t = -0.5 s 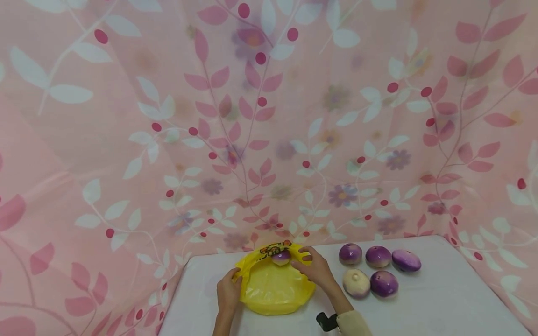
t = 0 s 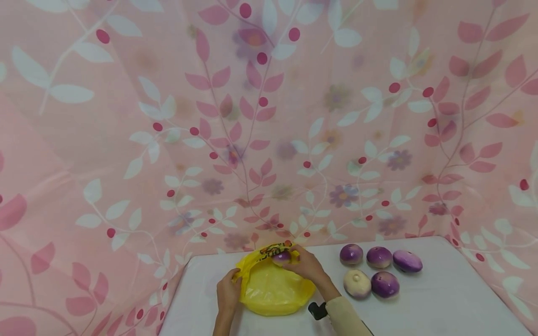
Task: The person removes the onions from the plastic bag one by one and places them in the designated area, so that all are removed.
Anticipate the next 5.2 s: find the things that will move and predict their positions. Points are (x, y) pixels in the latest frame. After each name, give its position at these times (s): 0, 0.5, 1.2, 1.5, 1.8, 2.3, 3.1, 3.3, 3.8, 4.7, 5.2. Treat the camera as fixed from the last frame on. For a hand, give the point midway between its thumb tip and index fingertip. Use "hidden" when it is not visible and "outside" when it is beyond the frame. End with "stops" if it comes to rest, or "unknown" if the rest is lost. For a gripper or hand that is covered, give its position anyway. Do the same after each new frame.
purple onion: (282, 258) (282, 257) (279, 255) (278, 255) (278, 254) (278, 253) (278, 262) (278, 265) (277, 268) (275, 272) (280, 273)
right hand: (284, 261) (277, 258) (276, 259) (276, 259) (275, 259) (275, 257) (275, 267) (276, 269) (275, 275) (271, 276) (277, 277)

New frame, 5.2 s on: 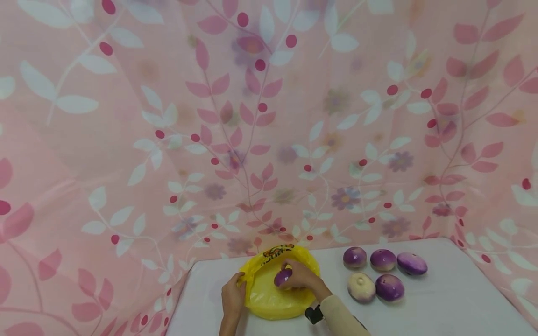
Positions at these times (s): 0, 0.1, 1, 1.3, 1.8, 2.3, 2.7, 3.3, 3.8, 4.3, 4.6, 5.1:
purple onion: (283, 277) (287, 277) (315, 270) (326, 269) (350, 271) (370, 266) (388, 264) (411, 269) (420, 279) (422, 285) stops
right hand: (280, 281) (282, 281) (312, 273) (323, 272) (349, 271) (370, 266) (385, 263) (410, 269) (422, 279) (423, 283) (421, 285) (418, 285)

